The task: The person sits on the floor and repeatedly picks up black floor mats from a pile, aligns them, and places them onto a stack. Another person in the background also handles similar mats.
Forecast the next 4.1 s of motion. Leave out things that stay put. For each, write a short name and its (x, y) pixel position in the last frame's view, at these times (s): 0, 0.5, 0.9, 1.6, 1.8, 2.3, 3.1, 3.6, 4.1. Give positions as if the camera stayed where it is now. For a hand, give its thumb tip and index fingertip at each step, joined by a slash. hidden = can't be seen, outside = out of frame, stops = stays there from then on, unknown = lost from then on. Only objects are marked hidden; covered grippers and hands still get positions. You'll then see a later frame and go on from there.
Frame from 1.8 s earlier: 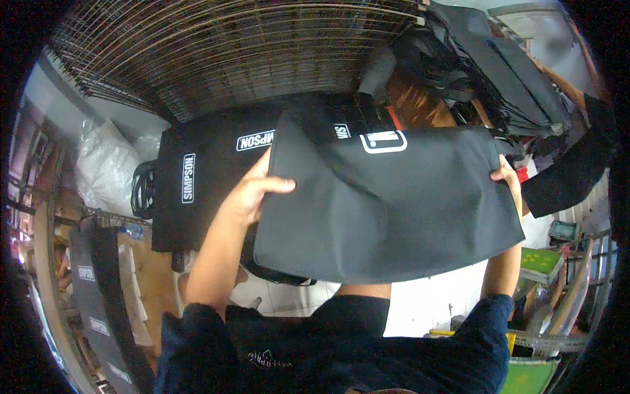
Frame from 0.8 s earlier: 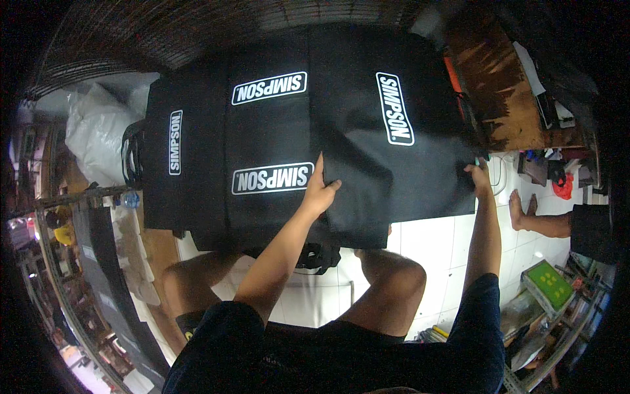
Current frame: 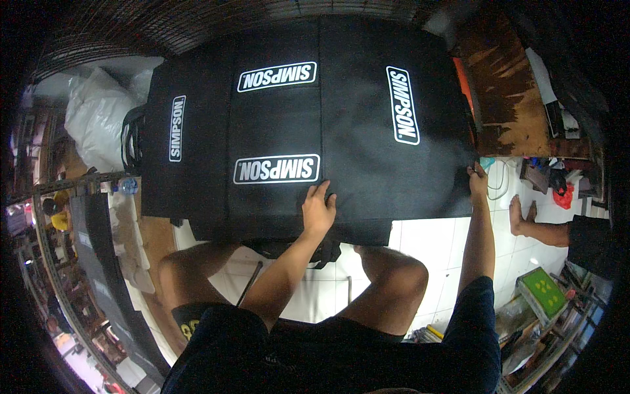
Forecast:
wire grid rack shelf: hidden hidden hidden hidden outside outside (293, 117) (276, 115) (276, 115)
left hand: (333, 196)/(327, 182) (333, 197)/(328, 183) (332, 196)/(327, 182) (236, 12)/outside unknown
right hand: (468, 167)/(473, 161) (468, 170)/(473, 161) (467, 173)/(470, 164) (463, 232)/(471, 225) (412, 282)/(424, 270) (411, 282)/(418, 274) (413, 283)/(420, 275) (385, 283)/(398, 272) (300, 309)/(283, 285)

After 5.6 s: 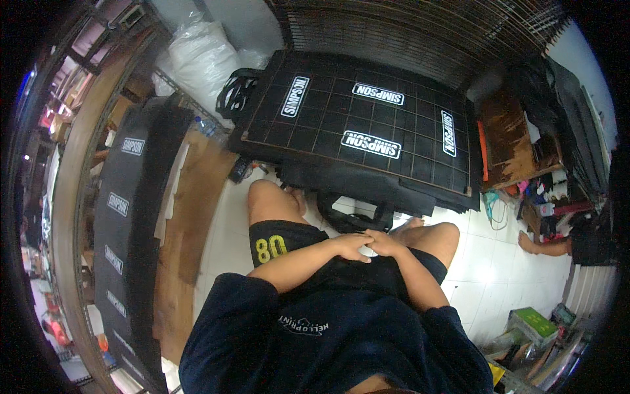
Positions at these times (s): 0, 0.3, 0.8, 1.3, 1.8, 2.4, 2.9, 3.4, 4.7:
black SIMPSON mat bag: hidden hidden hidden hidden hidden (586, 117) (576, 138) (604, 185) (375, 183)
left hand: (368, 262)/(371, 244) (369, 262)/(370, 245) (368, 262)/(367, 247) (372, 262)/(374, 247) (372, 263)/(380, 243) (371, 219)/(369, 208) (553, 97)/(525, 102) (598, 158)/(596, 135) (201, 131)/(219, 98)
right hand: (365, 243)/(365, 237) (367, 242)/(367, 238) (365, 244)/(363, 240) (370, 243)/(366, 239) (371, 246)/(366, 236) (595, 212)/(573, 173) (562, 164)/(566, 168) (521, 236)/(533, 219) (518, 205)/(514, 168)

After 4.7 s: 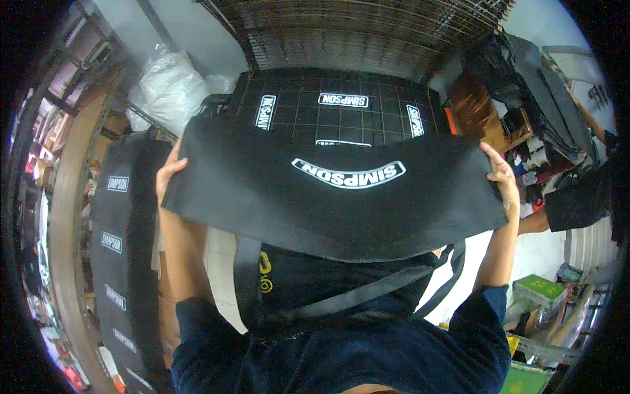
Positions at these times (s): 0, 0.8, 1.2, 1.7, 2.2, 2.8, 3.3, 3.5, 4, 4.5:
black SIMPSON mat bag: (345, 182) (350, 105) (352, 106) (349, 104) stops
left hand: (185, 159)/(196, 127) (274, 129)/(269, 120) (273, 129)/(266, 121) (275, 125)/(269, 118) stops
right hand: (493, 180)/(483, 146) (422, 136)/(424, 128) stops

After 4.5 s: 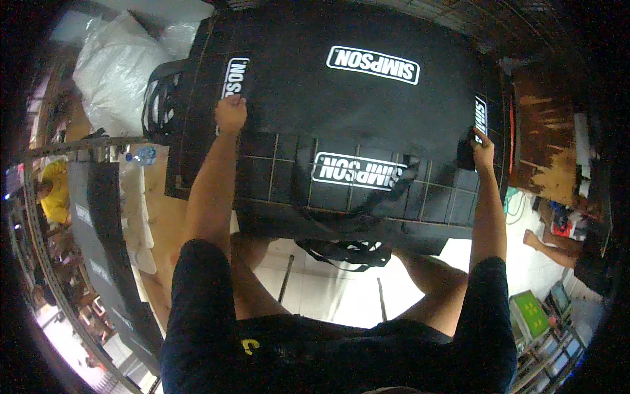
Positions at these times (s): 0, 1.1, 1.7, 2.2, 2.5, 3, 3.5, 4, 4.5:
left hand: (243, 100)/(238, 96) (362, 233)/(359, 193) (389, 255)/(394, 223) (354, 344)/(357, 323) (358, 341)/(352, 318) (358, 331)/(355, 308) (358, 331)/(359, 307) (352, 325)/(352, 298) (354, 308)/(349, 280)
right hand: (472, 142)/(475, 127) (421, 279)/(425, 262) (415, 280)/(419, 260) (410, 262)/(417, 245) (401, 263)/(411, 245) (397, 263)/(406, 244) (401, 264)/(408, 246) (545, 289)/(551, 261) unknown

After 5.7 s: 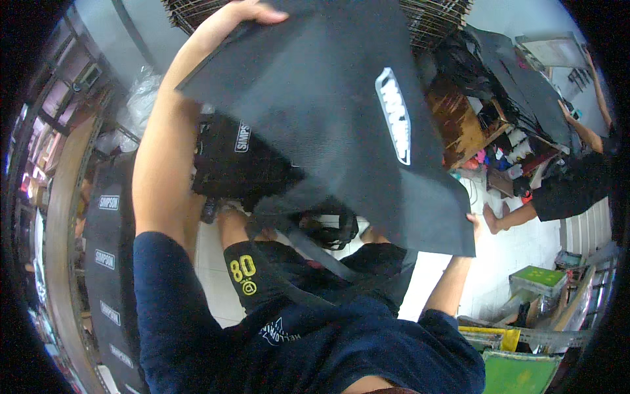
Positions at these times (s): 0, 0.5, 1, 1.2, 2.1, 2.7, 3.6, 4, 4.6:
black SIMPSON mat bag: (354, 128) (315, 148) (322, 168) (319, 165) (320, 161) stops
left hand: (273, 22)/(291, 5) (220, 168)/(217, 149) (245, 194)/(240, 189) (243, 192)/(240, 188) (240, 187)/(237, 183) (239, 188)/(235, 185) (315, 228)/(314, 216) (338, 274)/(326, 272) (344, 270)/(330, 268)
right hand: (469, 216)/(461, 200) (418, 169)/(414, 150) (402, 191)/(402, 180) (401, 188)/(401, 177) (399, 187)/(403, 177) (400, 188)/(401, 178) (343, 226)/(340, 217) (345, 228)/(345, 220) (350, 229)/(351, 222)

